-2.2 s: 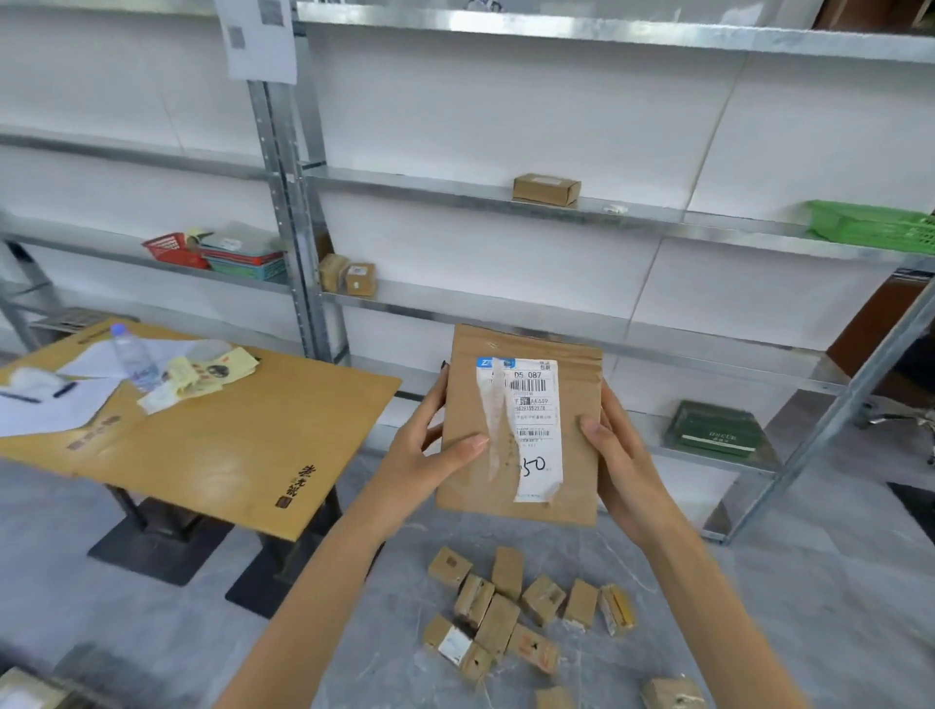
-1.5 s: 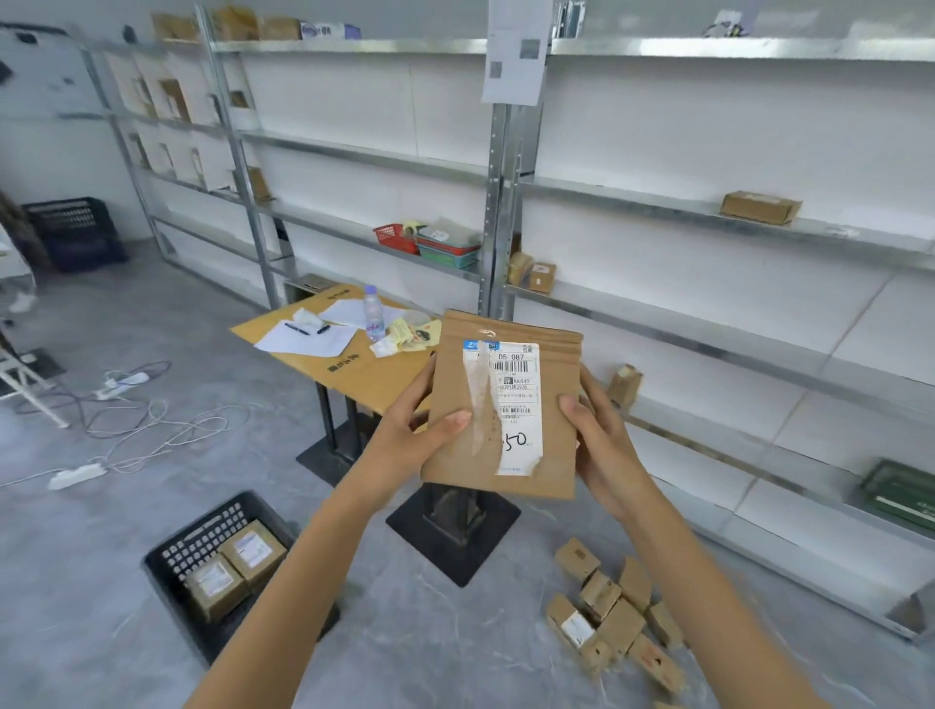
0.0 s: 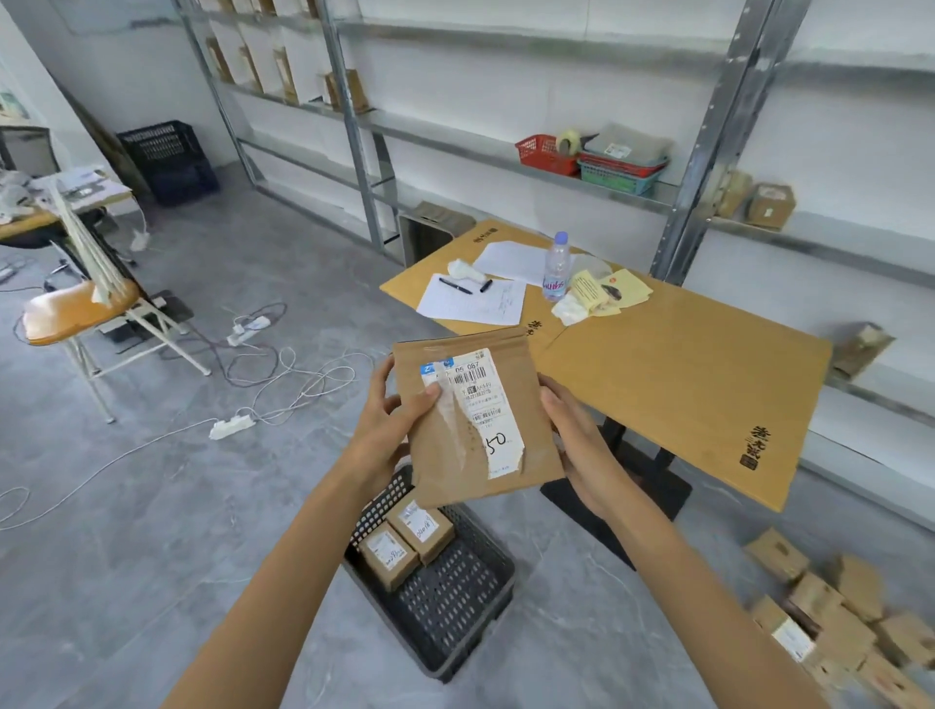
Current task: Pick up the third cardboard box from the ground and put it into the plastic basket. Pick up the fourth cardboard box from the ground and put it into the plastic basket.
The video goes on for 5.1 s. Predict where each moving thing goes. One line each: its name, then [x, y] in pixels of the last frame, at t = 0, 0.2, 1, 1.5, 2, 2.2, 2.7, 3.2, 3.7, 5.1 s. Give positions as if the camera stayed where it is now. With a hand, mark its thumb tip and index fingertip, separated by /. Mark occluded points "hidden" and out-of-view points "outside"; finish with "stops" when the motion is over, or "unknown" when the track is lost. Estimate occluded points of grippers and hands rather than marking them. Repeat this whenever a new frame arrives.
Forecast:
cardboard box with white and blue label marked 50: [476, 417] [439, 366] [429, 471] [447, 557] [455, 558] [451, 547] [456, 551] [456, 551] [456, 551] hidden
left hand: [442, 387]/[406, 355] [411, 354]/[385, 339] [396, 464]/[389, 473] [421, 568]/[419, 574] [428, 568]/[435, 568] [430, 551]/[435, 552] [497, 403]/[509, 411] [583, 292]/[617, 286] [822, 452]/[878, 442] outside
right hand: [536, 388]/[530, 373] [507, 387]/[514, 375] [439, 494]/[472, 492] [455, 570]/[471, 572] [467, 573]/[484, 583] [467, 556]/[474, 560] [526, 427]/[525, 430] [681, 333]/[681, 326] outside outside

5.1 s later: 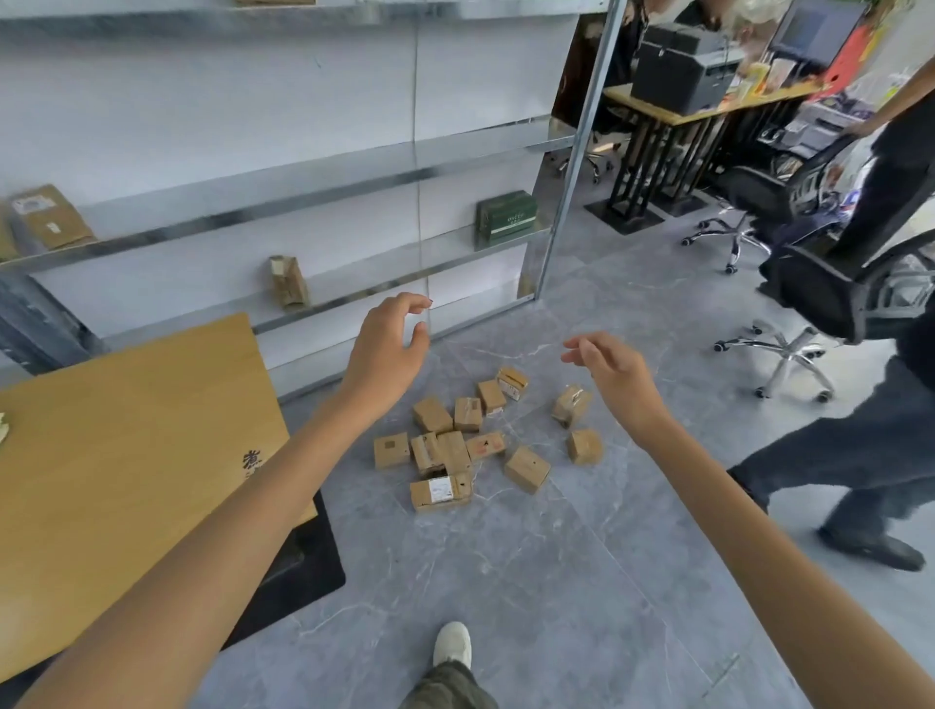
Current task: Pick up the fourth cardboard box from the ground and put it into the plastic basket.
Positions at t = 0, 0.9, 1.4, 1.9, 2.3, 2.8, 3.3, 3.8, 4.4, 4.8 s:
plain brown taped cardboard box: [526, 468] [526, 468] [526, 468] [526, 468] [528, 458] [542, 289] [542, 144] [497, 109] [478, 186] [411, 269]
left hand: [422, 321]/[430, 299] [486, 255]/[492, 248] [526, 329]/[531, 328] [516, 440]/[513, 431] [510, 456]/[509, 450] [521, 264]/[517, 280] [516, 121]/[516, 119] [464, 91]/[454, 77] [458, 178]/[443, 156] [370, 281]/[358, 269]
right hand: [586, 344]/[565, 347] [579, 265]/[567, 272] [603, 346]/[592, 346] [556, 463]/[557, 464] [548, 460]/[547, 453] [578, 284]/[575, 289] [581, 114]/[575, 135] [540, 82]/[537, 78] [527, 160]/[520, 141] [482, 234]/[452, 209]

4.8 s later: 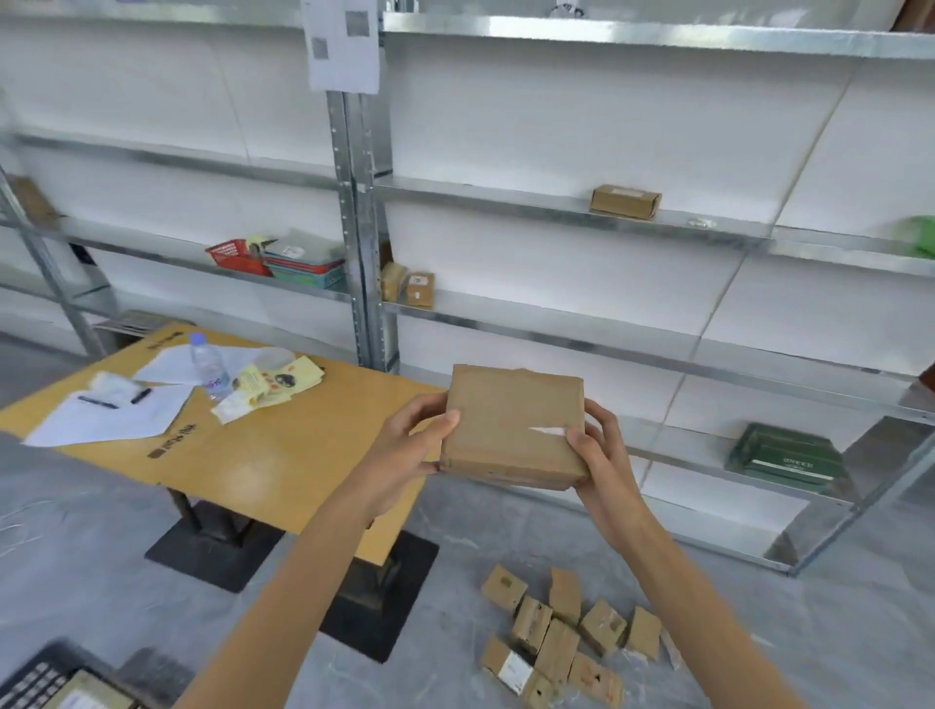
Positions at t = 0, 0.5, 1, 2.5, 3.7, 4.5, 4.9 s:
plain brown taped cardboard box: [513, 424] [136, 606] outside outside outside outside hidden
left hand: [454, 411]/[461, 400] [90, 573]/[117, 551] outside outside outside outside outside
right hand: [568, 430]/[570, 399] [256, 577]/[280, 533] [121, 665]/[156, 613] outside outside outside outside

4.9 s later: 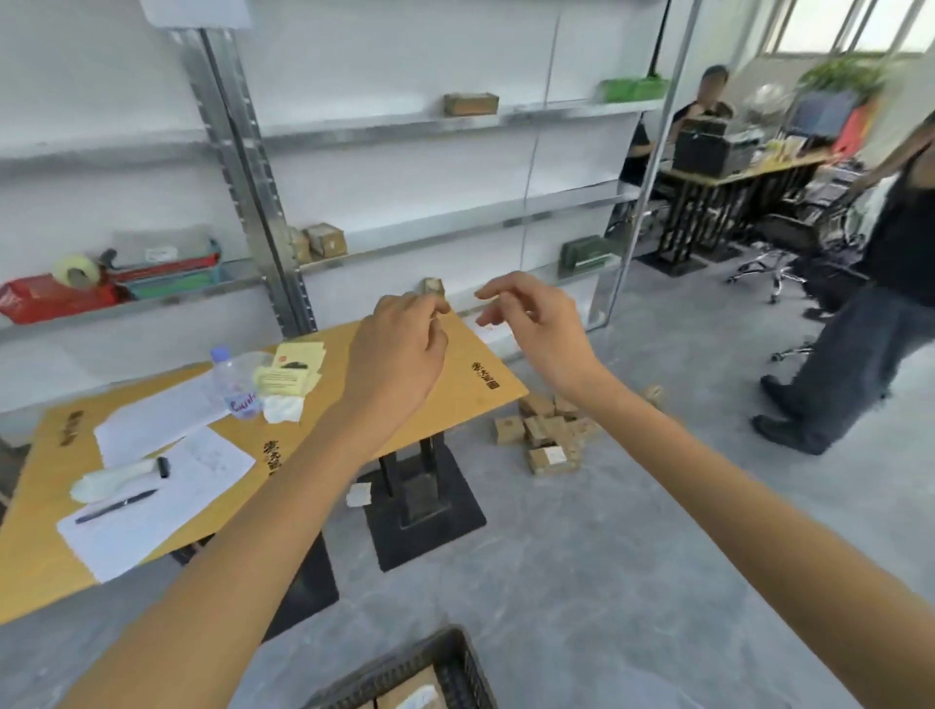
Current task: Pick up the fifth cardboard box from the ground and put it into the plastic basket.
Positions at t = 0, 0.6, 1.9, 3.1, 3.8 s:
long narrow cardboard box with white label and hole: [554, 458] [554, 458] [554, 458] [554, 458] [557, 429]
left hand: [432, 318]/[445, 302] [674, 278]/[678, 269] [603, 246]/[604, 245] [545, 381]/[545, 384] [539, 430]/[536, 430]
right hand: [504, 298]/[479, 300] [790, 300]/[773, 301] [683, 263]/[672, 264] [594, 379]/[590, 382] [590, 422]/[578, 422]

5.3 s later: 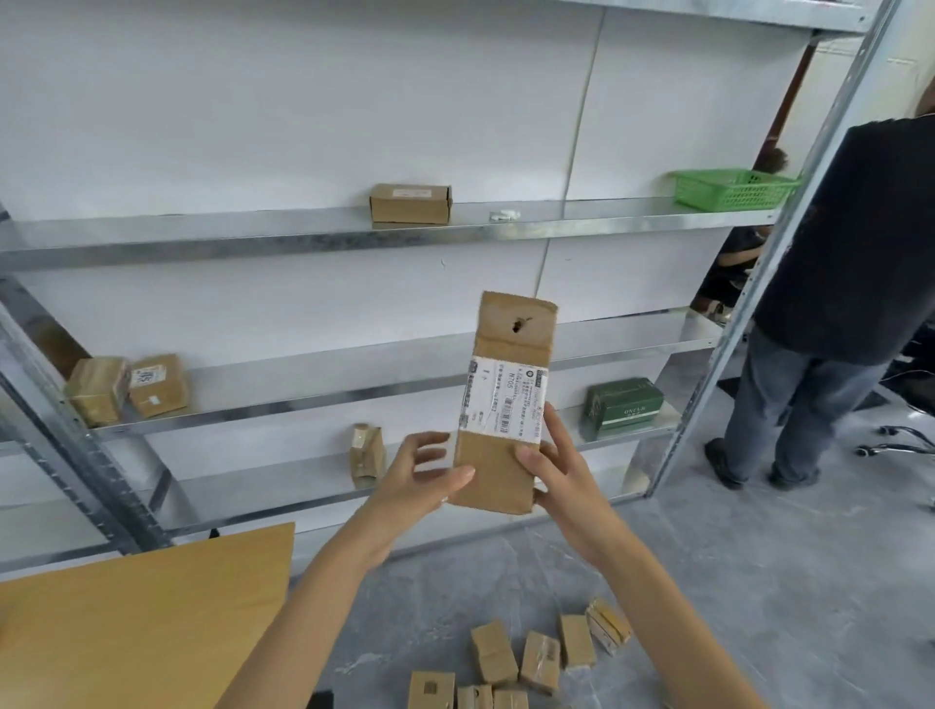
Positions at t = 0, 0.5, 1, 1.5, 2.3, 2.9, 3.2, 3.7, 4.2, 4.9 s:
long narrow cardboard box with white label and hole: [504, 402] [502, 447] [503, 446] [490, 545] outside hidden hidden hidden hidden outside
left hand: [475, 467]/[453, 430] [424, 393]/[424, 389] [412, 434]/[408, 440] [377, 567]/[375, 561] unknown
right hand: [512, 446]/[528, 395] [568, 430]/[551, 417] [582, 448]/[595, 441] [570, 523]/[576, 511] outside unknown

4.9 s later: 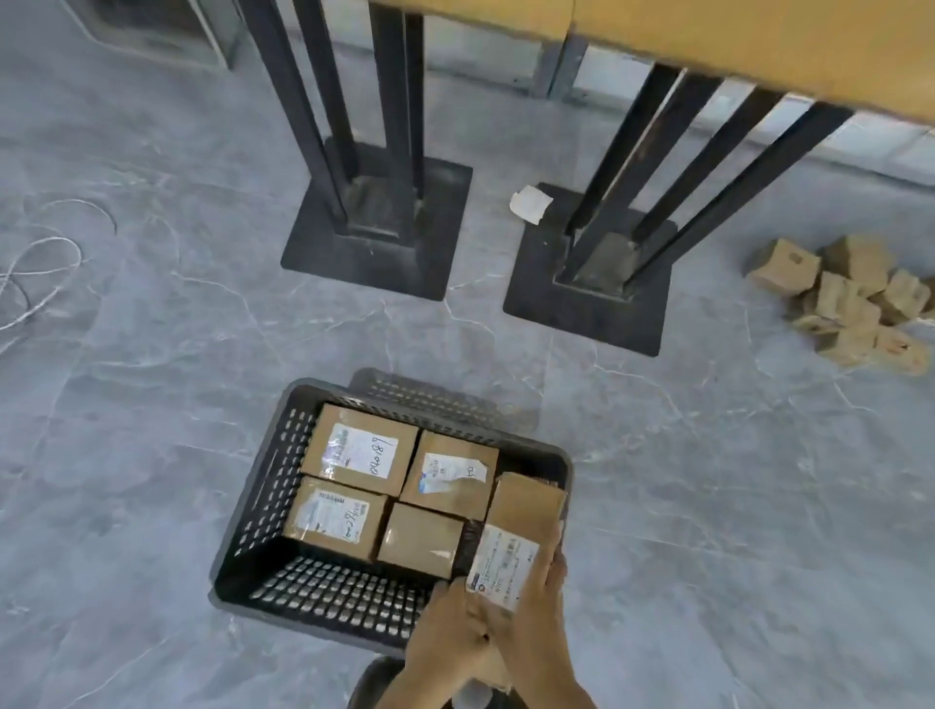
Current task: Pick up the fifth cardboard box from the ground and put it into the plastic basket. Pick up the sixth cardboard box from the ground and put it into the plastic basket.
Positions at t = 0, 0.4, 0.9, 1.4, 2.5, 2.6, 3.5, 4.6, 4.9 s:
long narrow cardboard box with white label and hole: [507, 563] [499, 521] [516, 511] [515, 508] [513, 539] [513, 539] hidden hidden hidden
left hand: [496, 621]/[485, 588] [479, 556]/[475, 535] [503, 544]/[495, 520] [496, 539]/[502, 503] [447, 468]/[457, 435] [450, 453]/[466, 412] unknown
right hand: [459, 592]/[553, 512] [496, 549]/[503, 495] [514, 535]/[520, 488] [497, 541]/[501, 487] [500, 461]/[494, 463] [514, 447]/[504, 448] unknown

